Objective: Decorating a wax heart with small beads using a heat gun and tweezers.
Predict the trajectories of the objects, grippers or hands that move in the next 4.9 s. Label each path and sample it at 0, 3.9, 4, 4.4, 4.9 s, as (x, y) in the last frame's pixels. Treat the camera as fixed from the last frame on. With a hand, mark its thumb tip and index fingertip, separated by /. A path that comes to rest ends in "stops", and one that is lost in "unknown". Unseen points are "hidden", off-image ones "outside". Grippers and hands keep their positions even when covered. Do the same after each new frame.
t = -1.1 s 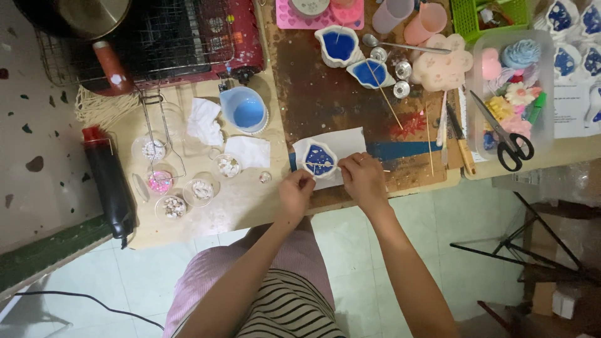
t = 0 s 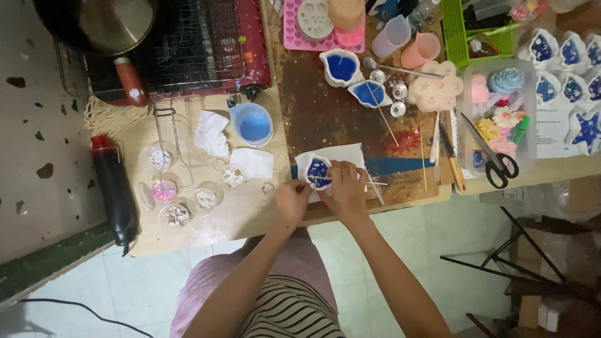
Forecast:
white shell dish with blue wax and beads: (318, 173) (559, 130) stops
white shell dish with plain blue wax: (341, 67) (346, 86) (355, 131) (332, 169) (332, 167)
left hand: (310, 186)/(307, 186) (366, 96)/(314, 52) (374, 137)/(324, 94) (352, 175)/(307, 152) (313, 228)/(285, 213)

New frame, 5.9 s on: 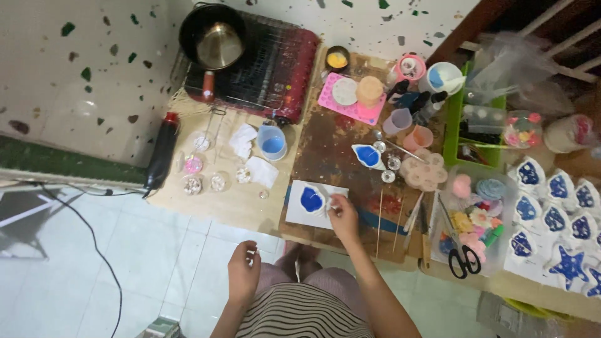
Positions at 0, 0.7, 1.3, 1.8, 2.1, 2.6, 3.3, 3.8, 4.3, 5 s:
black heat gun with red nozzle: (162, 153) (162, 153) (154, 144) (169, 146) (129, 169) (215, 250) (301, 214) (314, 210) (312, 230) (305, 243)
left hand: (257, 253)/(254, 245) (201, 221)/(198, 215) (149, 171)/(138, 164) (169, 176)/(153, 160) (129, 203)/(104, 178) (198, 270)/(205, 202) (288, 215)/(301, 208) (294, 211)/(320, 171) (295, 277)/(324, 252) (275, 295)/(314, 279)
right hand: (332, 209)/(334, 197) (316, 200)/(316, 194) (330, 234)/(334, 227) (332, 260)/(340, 251) (324, 254)/(332, 242) (211, 265)/(219, 226) (290, 223)/(298, 201) (298, 217)/(313, 194) (312, 252)/(321, 229) (296, 262)/(316, 239)

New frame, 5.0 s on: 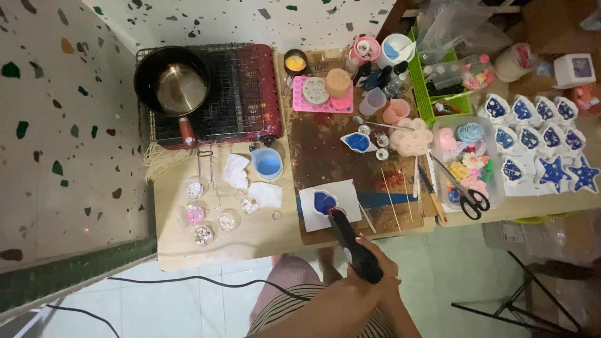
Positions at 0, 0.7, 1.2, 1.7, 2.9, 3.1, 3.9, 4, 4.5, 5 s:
black heat gun with red nozzle: (355, 246) (353, 249) (353, 249) (353, 245) (348, 231) (347, 234) (343, 235) (343, 237) (346, 233) (341, 235)
left hand: (360, 308)/(389, 278) (371, 301)/(386, 279) (367, 308)/(384, 286) (364, 305)/(386, 284) (359, 295)/(377, 270) (357, 295)/(374, 274) (353, 297)/(367, 272) (353, 297)/(367, 273) (356, 294)/(369, 272) (350, 294)/(367, 268)
right hand: (350, 266)/(360, 238) (347, 269)/(357, 243) (349, 267)/(357, 243) (348, 264)/(359, 238) (340, 252)/(352, 225) (340, 256)/(351, 230) (337, 257)/(348, 229) (338, 260)/(347, 231) (339, 256)/(350, 227) (339, 254)/(346, 227)

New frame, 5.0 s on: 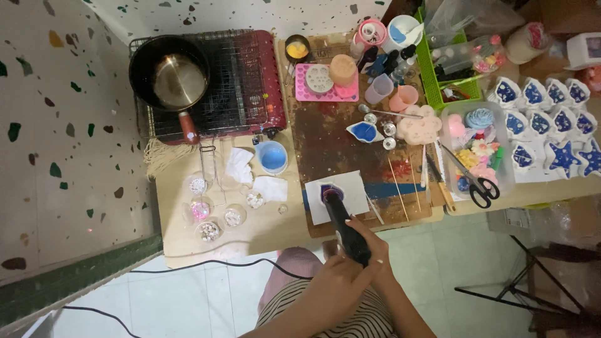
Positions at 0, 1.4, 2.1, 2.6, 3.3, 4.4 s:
black heat gun with red nozzle: (347, 229) (354, 188) (353, 191) (357, 204) (370, 215) (360, 206)
left hand: (358, 289)/(375, 263) (286, 215)/(299, 180) (285, 218)/(300, 184) (289, 223)/(300, 185) (259, 241)/(266, 203) (253, 243)/(254, 204)
right hand: (345, 247)/(352, 220) (345, 191)/(363, 174) (343, 195)/(360, 176) (350, 208)/(368, 187) (364, 217)/(380, 203) (354, 210)/(368, 195)

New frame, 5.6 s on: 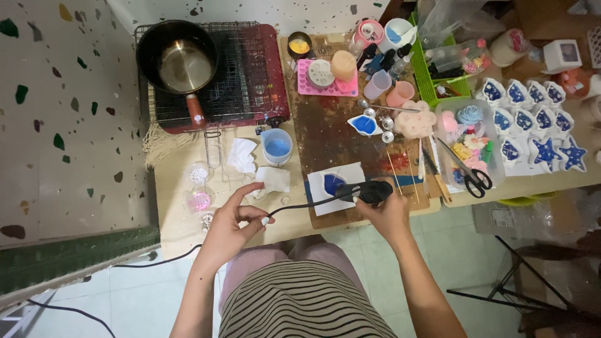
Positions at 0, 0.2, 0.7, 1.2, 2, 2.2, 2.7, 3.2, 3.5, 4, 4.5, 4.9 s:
black heat gun with red nozzle: (366, 192) (368, 191) (374, 184) (368, 176) (357, 180) (358, 182) (363, 189) (368, 192) (367, 191) (361, 184) (360, 176) (372, 189)
left hand: (262, 223)/(262, 185) (263, 223)/(262, 186) (274, 225)/(278, 188) (270, 223)/(274, 185) (263, 226)/(267, 188) (262, 227)/(266, 190) (264, 228)/(268, 190) (266, 229)/(270, 191) (266, 229)/(269, 191) (264, 226)/(267, 189) (261, 228)/(265, 188) (270, 230)/(277, 196)
right hand: (358, 200)/(371, 185) (360, 198)/(374, 183) (368, 193)/(383, 177) (363, 185)/(378, 168) (353, 186)/(365, 171) (352, 190)/(365, 175) (356, 196)/(369, 181) (360, 200)/(373, 185) (361, 198)/(374, 182) (355, 192)/(368, 177) (354, 185)/(368, 168) (365, 198)/(381, 179)

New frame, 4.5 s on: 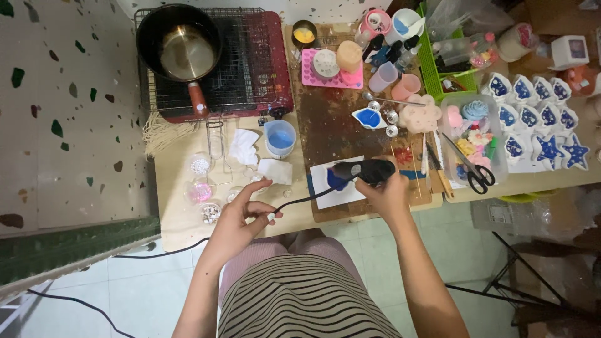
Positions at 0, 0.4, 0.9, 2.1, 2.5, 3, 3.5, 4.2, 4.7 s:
black heat gun with red nozzle: (366, 171) (378, 185) (376, 204) (369, 198) (367, 198) (366, 197) (369, 198) (367, 206) (371, 220)
left hand: (265, 221)/(270, 182) (275, 224)/(282, 190) (301, 198)/(307, 189) (336, 163)/(336, 163) (333, 164)/(333, 163) (332, 165)/(331, 164) (332, 164)/(330, 161) (326, 201)/(335, 211) (347, 200)/(357, 207)
right hand: (359, 180)/(374, 163) (370, 194)/(386, 175) (369, 218)/(384, 199) (363, 213)/(381, 195) (362, 214)/(381, 195) (360, 213)/(379, 194) (362, 214)/(380, 195) (361, 224)/(383, 208) (367, 237)/(388, 218)

